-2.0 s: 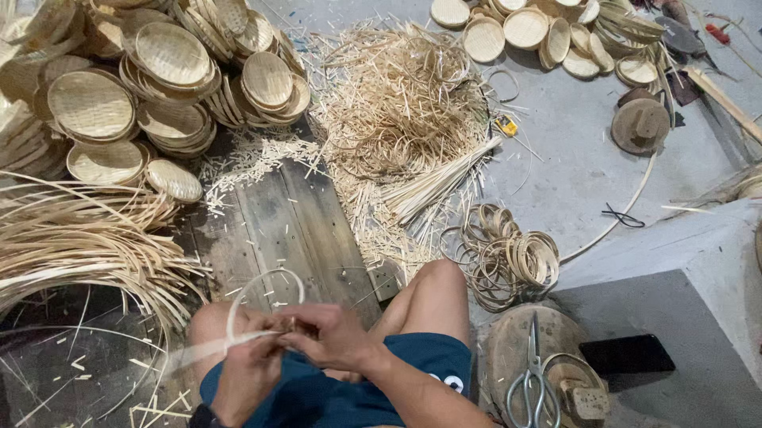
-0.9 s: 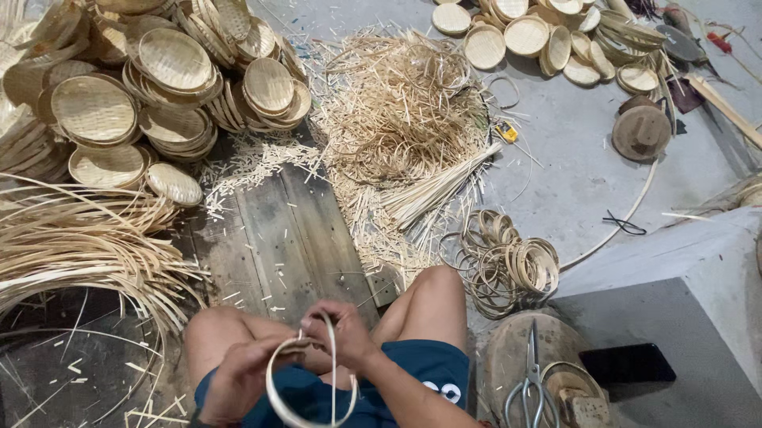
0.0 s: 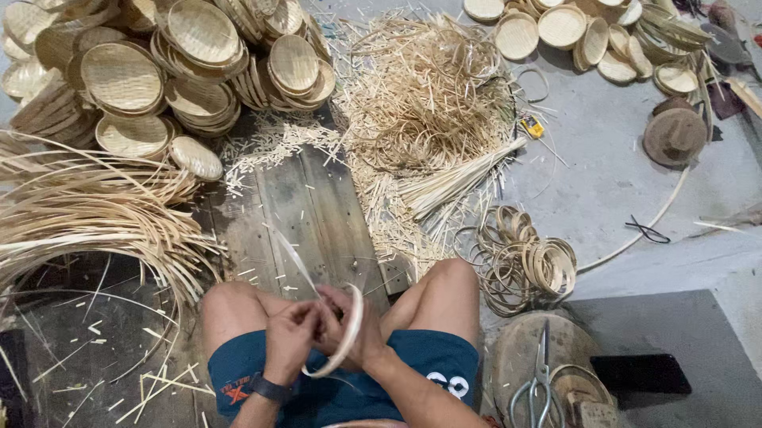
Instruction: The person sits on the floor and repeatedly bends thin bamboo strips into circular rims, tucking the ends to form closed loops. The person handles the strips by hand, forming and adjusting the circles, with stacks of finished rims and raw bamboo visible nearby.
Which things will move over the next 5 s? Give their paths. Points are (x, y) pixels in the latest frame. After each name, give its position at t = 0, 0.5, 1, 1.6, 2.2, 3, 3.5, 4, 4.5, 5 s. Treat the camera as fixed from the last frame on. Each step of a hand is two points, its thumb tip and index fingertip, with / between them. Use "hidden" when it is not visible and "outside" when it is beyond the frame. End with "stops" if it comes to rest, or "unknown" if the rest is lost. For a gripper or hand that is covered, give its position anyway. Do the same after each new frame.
bamboo strip rim: (336, 332) (291, 333) (318, 347) (265, 314) (260, 337) (234, 314) (294, 354) (299, 370) (290, 345) (291, 349)
thin bamboo binding strip: (298, 262) (261, 261) (274, 294) (301, 334) (285, 406) (320, 301) (262, 330) (263, 366) (321, 360) (323, 358)
left hand: (316, 312)/(321, 308) (315, 325)/(321, 330) (313, 311)/(328, 317) (260, 321)/(251, 320) (242, 351)/(245, 340) (227, 339)/(226, 327) (266, 327)/(275, 323) (259, 296)/(279, 336) (263, 311)/(268, 329) (262, 312)/(265, 331)
right hand: (322, 312)/(326, 294) (324, 327)/(325, 328) (321, 315)/(322, 306) (319, 301)/(308, 312) (263, 392)/(276, 399) (348, 284)/(343, 283) (283, 326)/(278, 311) (281, 336)/(266, 325) (305, 298)/(308, 318) (303, 294)/(310, 317)

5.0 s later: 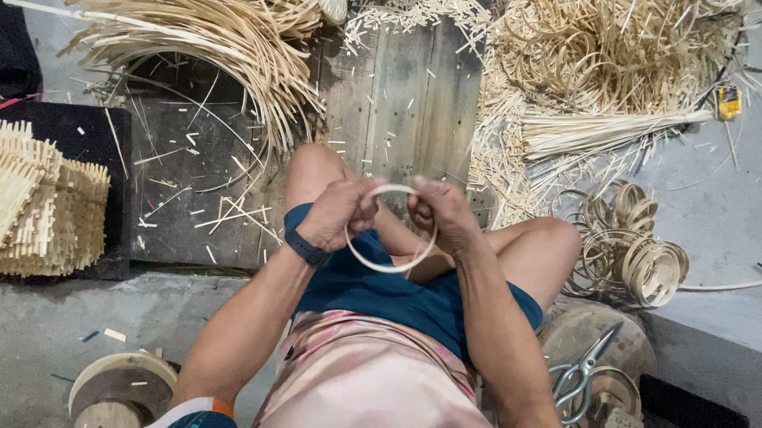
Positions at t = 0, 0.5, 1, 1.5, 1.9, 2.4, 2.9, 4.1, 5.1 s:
bamboo strip rim: (389, 228) (391, 199) (389, 181) (393, 198) (393, 217) hidden hidden hidden hidden
flat curved bamboo strip: hidden hidden hidden hidden hidden hidden hidden (348, 259) (389, 189)
thin bamboo binding strip: (417, 252) (388, 255) (379, 259) (413, 241) (403, 253) (466, 217) hidden hidden hidden
left hand: (374, 179)/(371, 200) (362, 156)/(358, 172) (347, 142)/(343, 169) (360, 154)/(360, 174) (375, 169)/(360, 192) (293, 138)/(279, 128) (268, 75)/(264, 75) (301, 206)/(291, 224) (383, 205)/(385, 189)
right hand: (421, 180)/(419, 206) (444, 174)/(421, 196) (448, 194)/(425, 217) (460, 181)/(428, 192) (426, 175)/(437, 206) (518, 167)/(505, 159) (436, 195)/(429, 195) (407, 222)/(414, 242) (415, 209)/(413, 196)

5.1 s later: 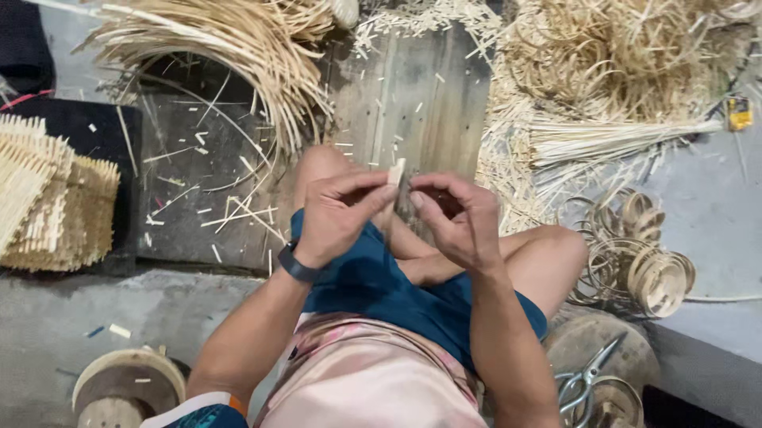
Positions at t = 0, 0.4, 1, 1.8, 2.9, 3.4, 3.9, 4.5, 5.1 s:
flat curved bamboo strip: (395, 178) (417, 204) (438, 215) (444, 178) (428, 176) (389, 148) (312, 204) (339, 231) (332, 226)
thin bamboo binding strip: hidden hidden (437, 268) (449, 215) (542, 244) hidden hidden (447, 191) (417, 202)
left hand: (389, 194)/(392, 179) (412, 215)/(415, 203) (429, 222)/(432, 214) (418, 189)/(422, 174) (432, 243)/(436, 236) (407, 180)/(410, 168) (232, 110)/(251, 118) (240, 182)/(260, 201) (283, 198)/(292, 204)
right hand: (421, 199)/(419, 186) (426, 202)/(424, 200) (450, 207)/(449, 215) (426, 232)/(425, 225) (643, 205)/(616, 212) (557, 225)/(564, 206) (448, 261)/(444, 252) (435, 178)/(423, 200) (371, 188)/(375, 181)

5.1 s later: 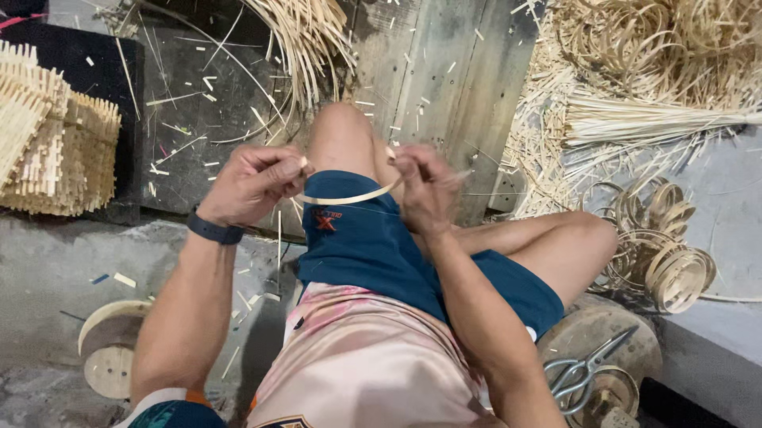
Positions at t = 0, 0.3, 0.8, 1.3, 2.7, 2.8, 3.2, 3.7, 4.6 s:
flat curved bamboo strip: (348, 199) (339, 195) (350, 189) (355, 201) (363, 156) (364, 157) (369, 165) (362, 186) (407, 201)
thin bamboo binding strip: (441, 180) (365, 234) (368, 237) (393, 208) (394, 200) (399, 194) (387, 203) (439, 186) (480, 177)
left hand: (297, 164)/(306, 171) (337, 178)/(334, 187) (362, 178)/(353, 191) (363, 191)/(357, 200) (352, 171)/(367, 175) (355, 175)/(370, 179) (364, 185)/(373, 186) (335, 182)/(348, 184) (352, 242)/(380, 217)
right hand: (392, 160)/(397, 152) (384, 205)/(358, 189) (381, 202)/(363, 185) (368, 198)/(368, 188) (362, 199)/(360, 196) (363, 197)/(360, 194) (373, 203)/(373, 207) (478, 209)/(477, 217) (436, 158)/(432, 159)

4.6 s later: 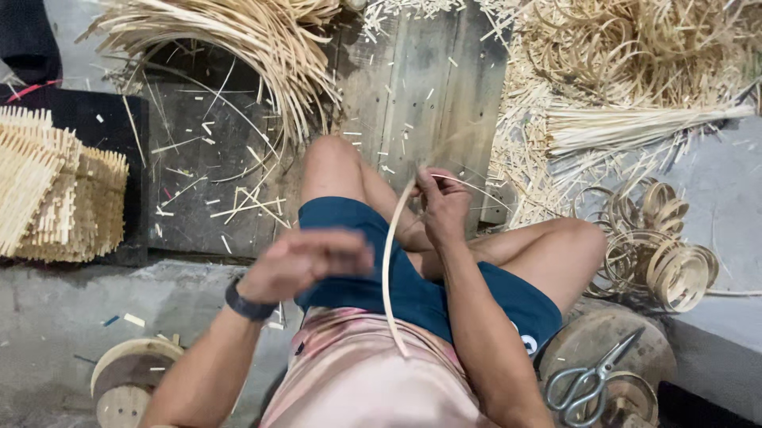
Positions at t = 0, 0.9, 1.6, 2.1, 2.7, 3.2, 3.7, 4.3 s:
flat curved bamboo strip: (398, 214) (391, 204) (294, 165) (273, 137) (307, 210) (320, 210) stops
thin bamboo binding strip: (464, 185) (466, 197) (448, 240) (432, 276) (461, 189) (410, 212) (353, 238) (355, 230)
left hand: (339, 254)/(365, 229) (386, 206)/(394, 200) (290, 152)/(291, 142) (263, 125)/(261, 118) (199, 141)/(209, 126) (256, 181)/(265, 170) (313, 189)/(304, 202) (326, 189)/(319, 202)
right hand: (421, 171)/(418, 173) (412, 189)/(407, 192) (694, 173)/(683, 152) (378, 258)/(374, 243) (440, 172)/(435, 170) (373, 182)/(364, 161) (353, 207)/(316, 195) (362, 212)/(320, 198)

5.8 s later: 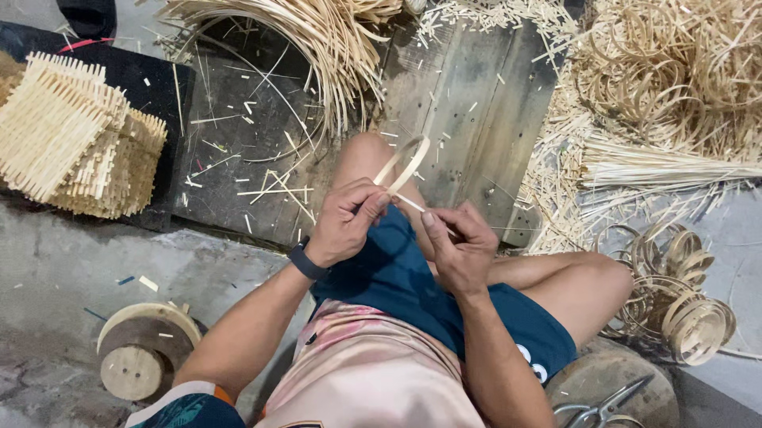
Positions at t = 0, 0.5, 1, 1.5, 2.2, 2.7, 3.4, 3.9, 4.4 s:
flat curved bamboo strip: (401, 168) (411, 181) (409, 198) (443, 215) (443, 198) (486, 263) (493, 253) (451, 195) (476, 221)
thin bamboo binding strip: (417, 207) (423, 212) (405, 197) (434, 236) (396, 186) (457, 251) (502, 232) (425, 246) (464, 212)
left hand: (385, 196)/(392, 201) (387, 200)/(393, 210) (405, 221)/(408, 218) (414, 217)/(420, 228) (426, 235)/(440, 232) (455, 267)/(458, 277) (458, 266)/(462, 273) (435, 237)/(452, 226) (452, 233)/(451, 220)
right hand: (428, 218)/(430, 212) (431, 218)/(434, 214) (437, 209)/(441, 198) (452, 235)/(447, 245) (446, 245)/(450, 229) (450, 203)/(442, 213) (467, 213)/(468, 217) (452, 251)/(454, 244) (443, 219)/(439, 212)

